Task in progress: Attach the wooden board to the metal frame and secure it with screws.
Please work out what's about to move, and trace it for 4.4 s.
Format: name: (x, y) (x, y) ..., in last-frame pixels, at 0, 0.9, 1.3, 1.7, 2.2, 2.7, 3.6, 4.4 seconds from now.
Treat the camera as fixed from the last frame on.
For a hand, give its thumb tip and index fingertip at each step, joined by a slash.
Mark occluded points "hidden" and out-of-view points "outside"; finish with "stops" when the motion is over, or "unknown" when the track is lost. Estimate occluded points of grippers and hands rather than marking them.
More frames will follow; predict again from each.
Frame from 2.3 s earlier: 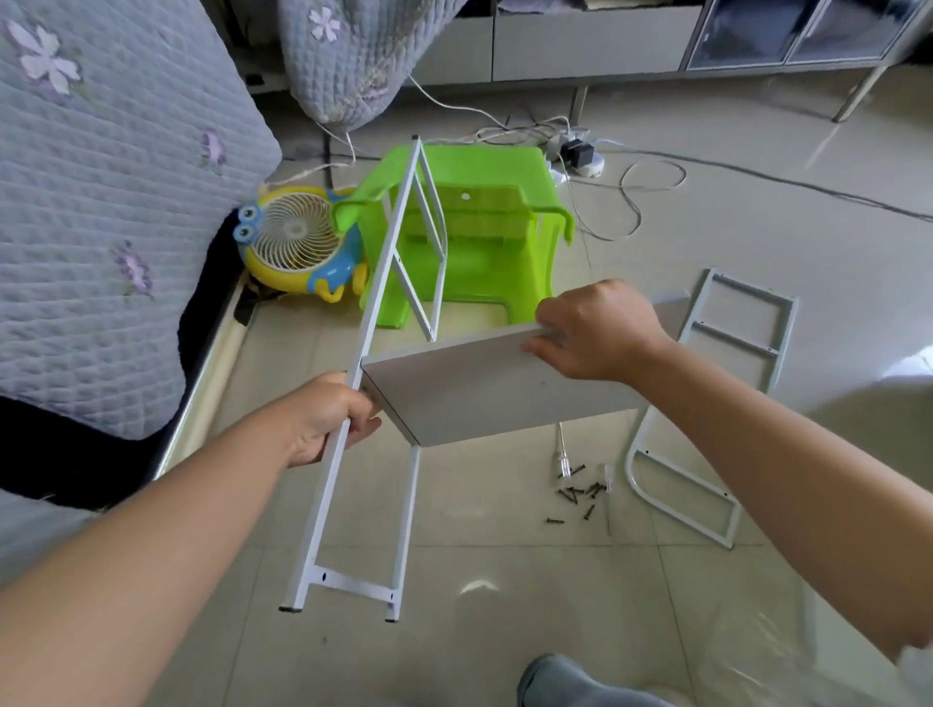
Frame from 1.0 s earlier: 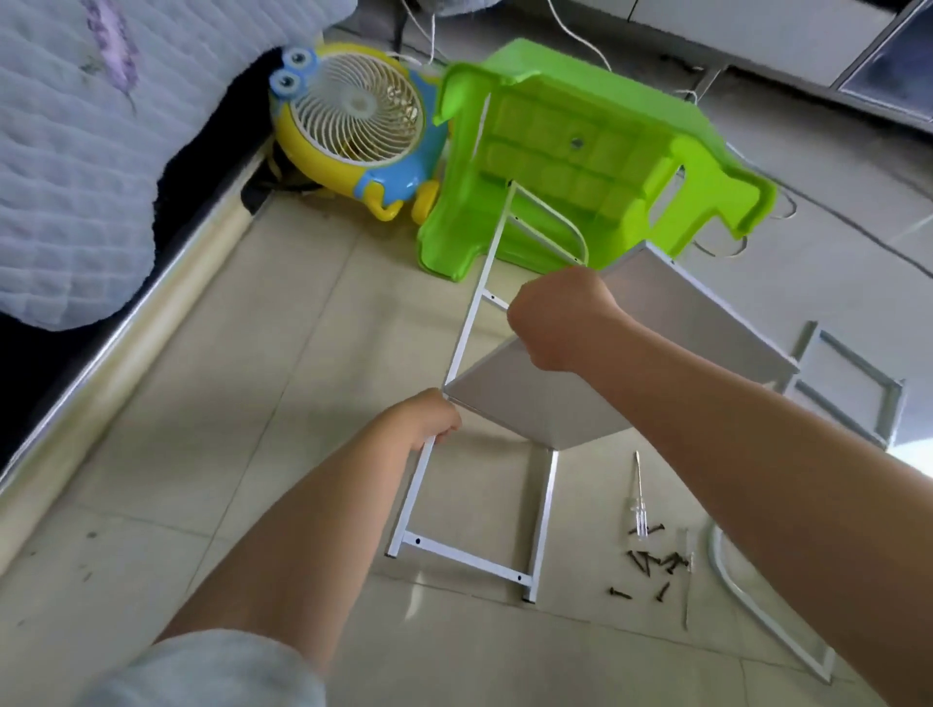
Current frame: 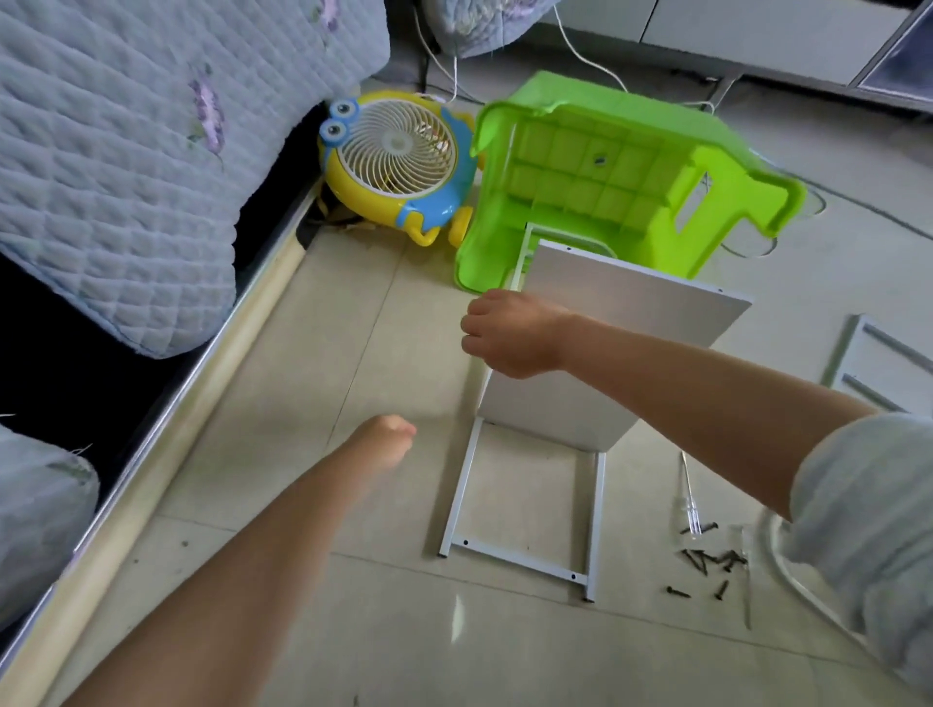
white metal ladder frame: (860, 452) (865, 477) (855, 466) (925, 419) outside (740, 142) (705, 278) (621, 263)
left hand: (403, 433)/(411, 431) (743, 464)/(727, 455) (759, 476)/(744, 459) (816, 452)/(793, 430) (874, 83)/(826, 93) (668, 77)/(676, 93) (682, 131)/(627, 157) (551, 200)/(531, 193)
right hand: (490, 348)/(504, 350) (904, 588)/(932, 584) (894, 582)/(903, 587) outside outside (881, 139)/outside (876, 163)/(884, 187) (739, 243)/(760, 199)

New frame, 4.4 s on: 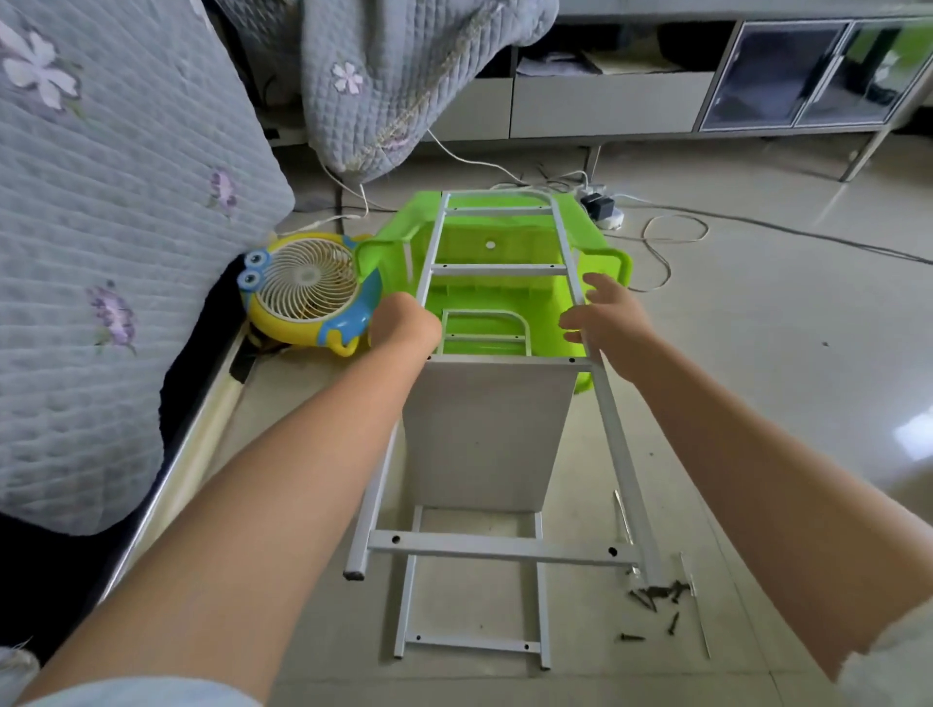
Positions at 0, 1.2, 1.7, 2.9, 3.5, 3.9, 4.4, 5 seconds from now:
white metal ladder frame: (503, 343) (498, 348) (491, 349) (491, 358) (499, 345) (496, 347) (488, 349) (489, 351)
left hand: (407, 321)/(396, 315) (430, 355)/(421, 361) (403, 355)/(405, 357) (390, 366)/(382, 357) (475, 373)/(467, 347) (510, 357)/(509, 345) (545, 371)/(533, 327) (542, 375)/(535, 322)
right hand: (563, 321)/(577, 279) (564, 363)/(573, 370) (554, 370)/(553, 367) (548, 379)/(540, 367) (585, 335)/(569, 327) (657, 526)/(648, 535) (635, 592)/(628, 584) (640, 583)/(624, 572)

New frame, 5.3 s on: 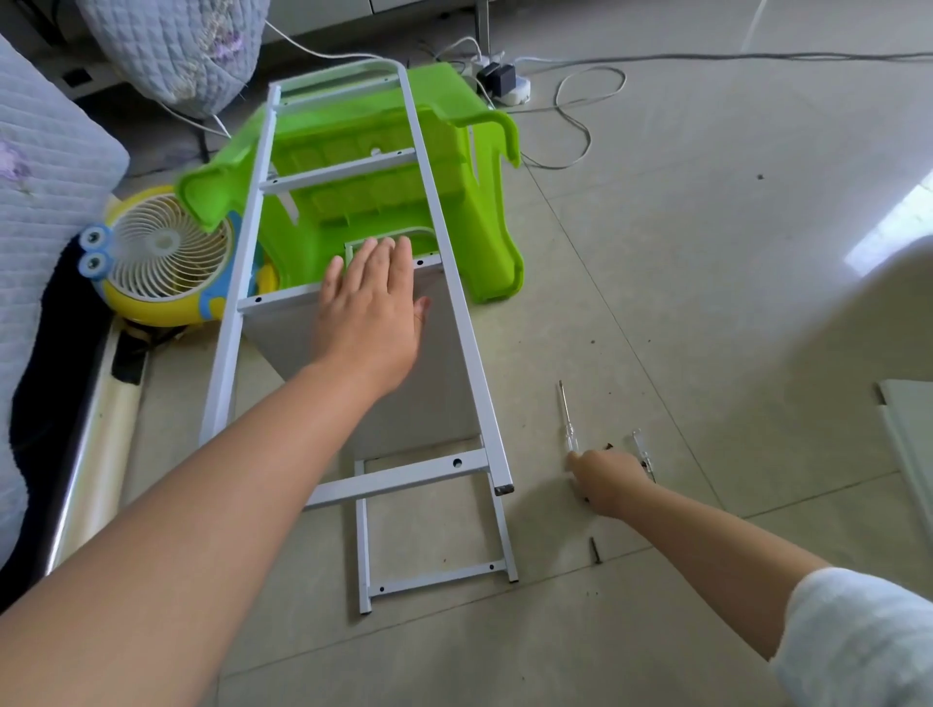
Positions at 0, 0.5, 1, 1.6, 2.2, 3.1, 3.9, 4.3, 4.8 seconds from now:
black screw: hidden (484, 228) (422, 255) (414, 257) (415, 260) (414, 258) (413, 268) (414, 264) (419, 258)
left hand: (416, 286)/(395, 223) (347, 255)/(315, 206) (329, 274)/(306, 240) (329, 275)/(300, 235) (328, 275)/(306, 238) (329, 276)/(309, 240) (310, 296)/(320, 289) (329, 299)/(316, 300) (348, 304)/(316, 250)
right hand: (597, 480)/(579, 462) (493, 221)/(483, 211) (430, 234)/(411, 227) (420, 250)/(406, 250) (424, 237)/(409, 247) (429, 246)/(422, 255) (430, 250)/(437, 272) (404, 258)/(417, 254) (569, 450)/(574, 440)

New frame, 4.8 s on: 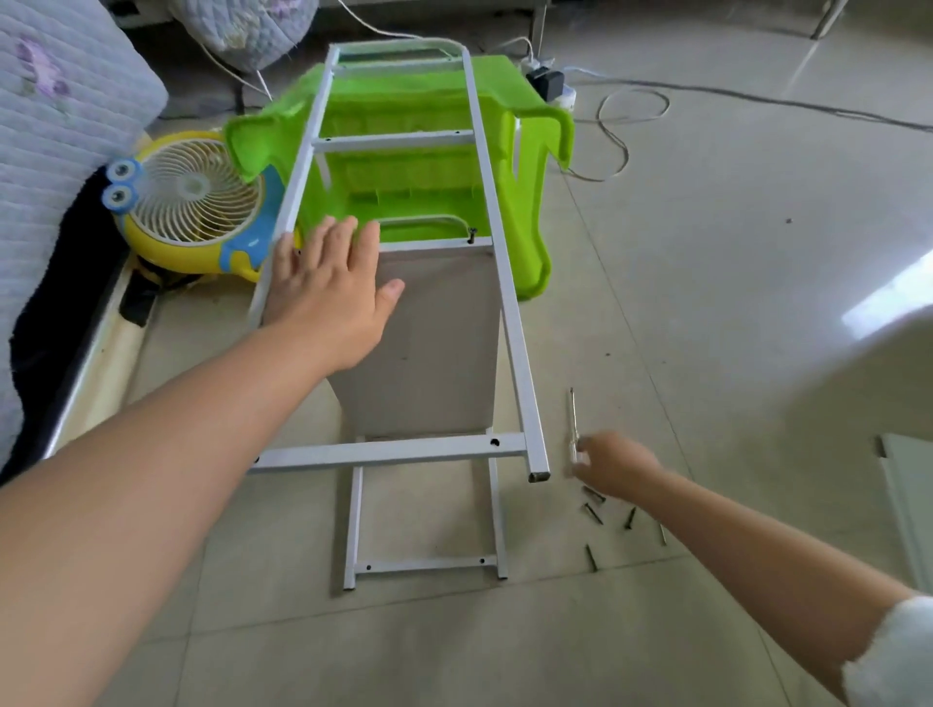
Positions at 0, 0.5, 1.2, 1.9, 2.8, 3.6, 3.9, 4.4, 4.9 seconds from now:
clear-handled screwdriver: (574, 431) (571, 423) (576, 115) (502, 119) (466, 117) (471, 121) (469, 134) (448, 128) (459, 151)
left hand: (391, 273)/(365, 213) (390, 269)/(371, 211) (388, 227)/(391, 226) (366, 254)/(369, 190) (363, 257)/(370, 190) (362, 260)/(372, 196) (363, 261)/(374, 196) (364, 262)/(374, 197) (377, 250)/(377, 205)
right hand: (575, 456)/(579, 448) (581, 454)/(572, 442) (599, 107)/(579, 134) (540, 90)/(532, 119) (468, 92)/(496, 121) (477, 90)/(499, 123) (452, 106)/(510, 127) (431, 93)/(493, 119) (460, 150)/(483, 148)

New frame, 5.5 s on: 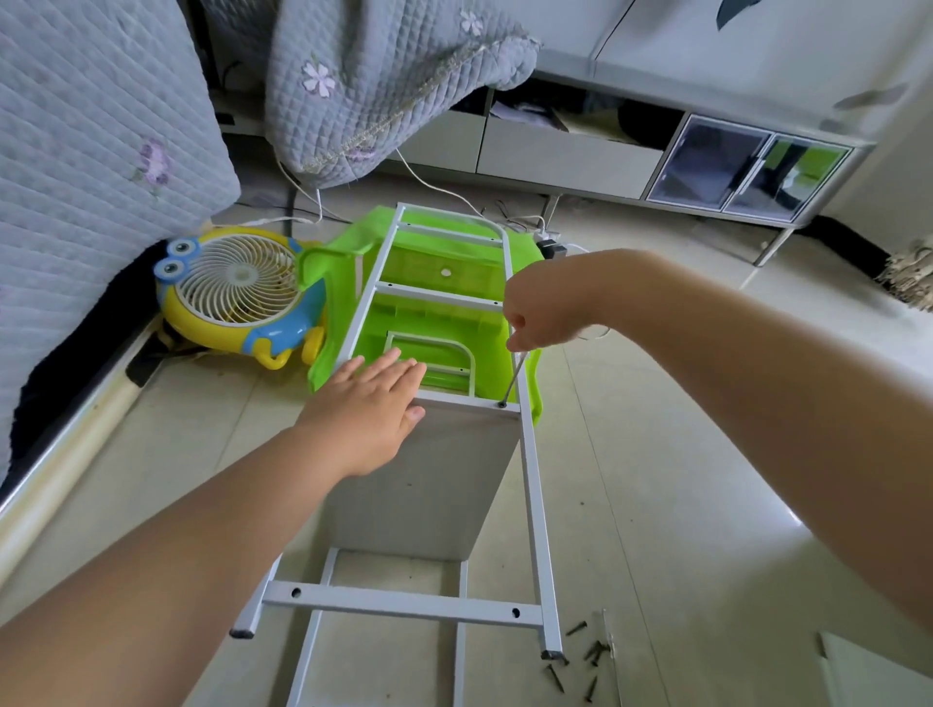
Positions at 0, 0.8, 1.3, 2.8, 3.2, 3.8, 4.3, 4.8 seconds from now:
white metal ladder frame: (427, 382) (430, 384) (430, 380) (427, 405) stops
clear-handled screwdriver: (522, 359) (537, 339) (537, 363) (528, 401) (517, 404) (516, 402) (530, 402) (630, 448)
black screw: (501, 404) (502, 403) (504, 399) (505, 427) (503, 425) stops
left hand: (421, 396)/(424, 347) (420, 395)/(423, 346) (422, 393)/(423, 343) (406, 406)/(400, 402) (403, 408)/(398, 408) (402, 405)/(398, 404) (406, 404)/(406, 400) (438, 421)/(423, 393)
right hand: (503, 335)/(545, 342) (526, 333)/(541, 331) (513, 345)/(538, 354) (508, 382)/(540, 389) (521, 385)/(533, 393) (513, 398)/(533, 399) (525, 376)/(537, 395) (612, 437)/(606, 445)

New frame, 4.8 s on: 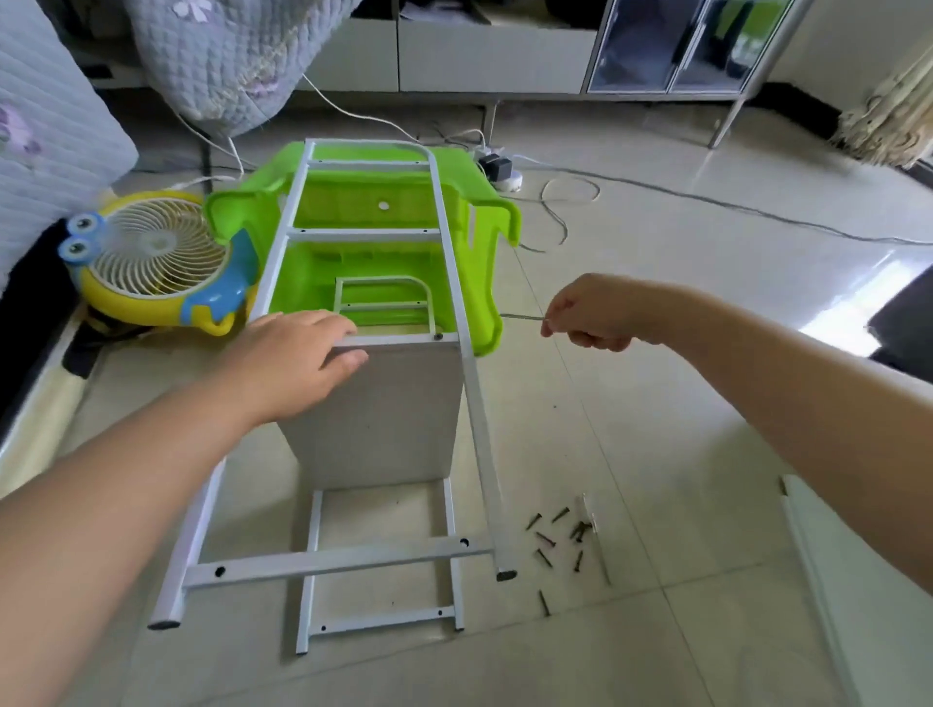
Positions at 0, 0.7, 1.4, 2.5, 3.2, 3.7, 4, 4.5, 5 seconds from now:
clear-handled screwdriver: (542, 319) (568, 538) hidden (548, 532) stops
black screw: hidden hidden (528, 530) (321, 308) (296, 311) (282, 331) (287, 331) (285, 328) hidden
left hand: (372, 343)/(358, 321) (483, 313)/(464, 274) (484, 323)/(468, 277) (291, 351)/(273, 355) (283, 332)/(275, 307) (265, 337)/(275, 295) (260, 336)/(269, 297) (257, 338)/(266, 297) (375, 333)/(370, 293)
right hand: (552, 329)/(549, 338) (573, 563)/(581, 564) (541, 527)/(525, 516) (332, 298)/(323, 305) (303, 293)/(286, 290) (294, 329)/(283, 338) (281, 318)/(274, 328) (277, 318)/(271, 318) (544, 348)/(530, 341)

